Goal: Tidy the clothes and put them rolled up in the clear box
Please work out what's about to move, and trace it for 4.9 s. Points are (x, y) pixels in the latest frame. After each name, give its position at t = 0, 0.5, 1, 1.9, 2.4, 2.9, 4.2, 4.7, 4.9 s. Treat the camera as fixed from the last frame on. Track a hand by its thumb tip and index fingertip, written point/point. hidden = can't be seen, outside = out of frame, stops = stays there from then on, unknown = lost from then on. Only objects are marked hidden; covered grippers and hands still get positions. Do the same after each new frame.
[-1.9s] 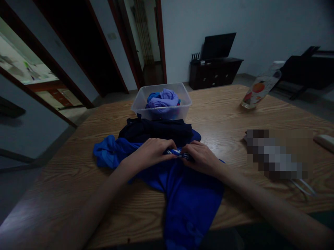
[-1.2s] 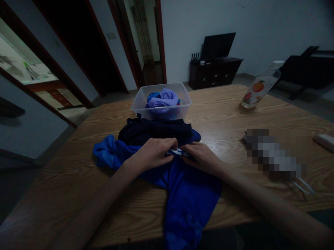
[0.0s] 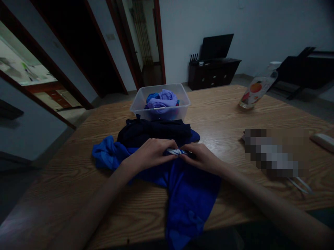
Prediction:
blue patterned garment: (184, 180) (184, 179) (184, 178) (184, 176) (183, 176) (185, 176) (183, 170) stops

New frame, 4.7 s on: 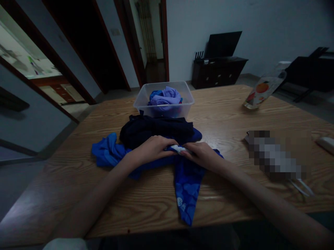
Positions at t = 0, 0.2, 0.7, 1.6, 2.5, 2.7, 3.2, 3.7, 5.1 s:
blue patterned garment: (184, 167) (184, 167) (184, 166) (182, 161) (181, 158) (181, 158) (181, 157) (181, 157) (180, 154)
left hand: (177, 154)/(179, 148) (178, 156)/(179, 150) (178, 155)/(176, 155) (177, 155)/(173, 157) (177, 151)/(170, 156) (177, 151)/(169, 155) (179, 154)/(177, 152) (181, 155)/(178, 155) (181, 154)/(175, 155)
right hand: (182, 153)/(184, 153) (183, 153)/(184, 151) (183, 154)/(183, 149) (182, 155)/(183, 149) (184, 153)/(188, 151) (185, 152)/(189, 151) (182, 155)/(185, 153) (184, 154)/(181, 148) (183, 155)/(182, 146)

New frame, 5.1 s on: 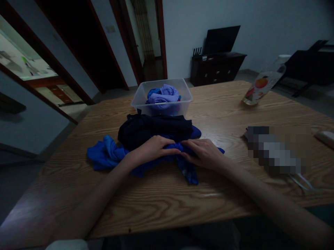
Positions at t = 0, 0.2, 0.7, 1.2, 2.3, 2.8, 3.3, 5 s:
blue patterned garment: (179, 152) (179, 150) (178, 148) (177, 147) (179, 150) (180, 153) (182, 156) (213, 172)
left hand: (181, 153)/(174, 154) (179, 155)/(172, 150) (181, 152)/(175, 149) (181, 151)/(178, 153) (188, 163)/(177, 158) (188, 164)/(176, 164) (186, 165)/(178, 162) unknown
right hand: (183, 153)/(181, 145) (183, 152)/(178, 143) (184, 150)/(179, 142) (184, 152)/(179, 141) (187, 152)/(185, 146) (187, 155)/(184, 146) (188, 165)/(186, 159) (188, 133)/(192, 138)

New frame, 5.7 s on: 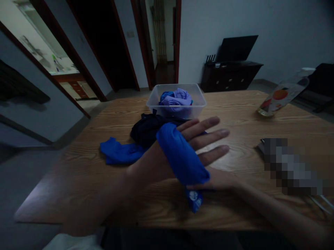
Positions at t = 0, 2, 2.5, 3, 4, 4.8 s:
blue patterned garment: (183, 160) (195, 154) (191, 153) (191, 147) (193, 151) (185, 146)
left hand: (208, 161)/(225, 153) (209, 174)/(208, 162) (192, 166)/(205, 163) (197, 165)/(205, 156) (208, 174)/(205, 158) (198, 147)/(195, 149)

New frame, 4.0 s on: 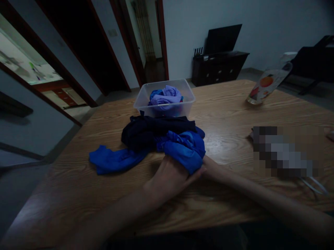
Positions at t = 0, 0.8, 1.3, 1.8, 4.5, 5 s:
blue patterned garment: (185, 149) (177, 146) (177, 145) (184, 152) (194, 169) (234, 99)
left hand: (201, 172)/(198, 155) (189, 145)/(188, 147) unknown
right hand: (185, 161)/(178, 153) (188, 157)/(185, 155) (181, 167)/(186, 133) (183, 181)/(185, 132) (195, 181)/(183, 171) (204, 110)/(212, 91)

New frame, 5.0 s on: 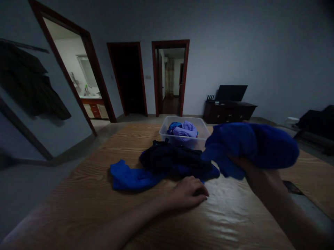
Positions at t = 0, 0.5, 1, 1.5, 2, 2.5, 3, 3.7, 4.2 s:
blue patterned garment: (248, 147) (187, 126) stops
dark navy garment: (168, 157) (168, 157) (171, 162) (170, 185) (166, 186) (166, 185) (167, 185) (168, 185) (171, 191)
left hand: (207, 200)/(208, 197) (204, 198)/(207, 196) (203, 198)/(207, 196) (207, 191)/(204, 188) (203, 178)/(197, 174) (200, 180)/(197, 176) (200, 182)/(198, 178) (200, 183)/(198, 180) unknown
right hand: (225, 151)/(230, 137) (199, 159)/(198, 146) (204, 176)/(201, 169) (190, 229)/(194, 234) (188, 229)/(190, 226) (187, 228)/(189, 226) (189, 226)/(190, 225) (187, 230)/(189, 225) (202, 184)/(199, 180)

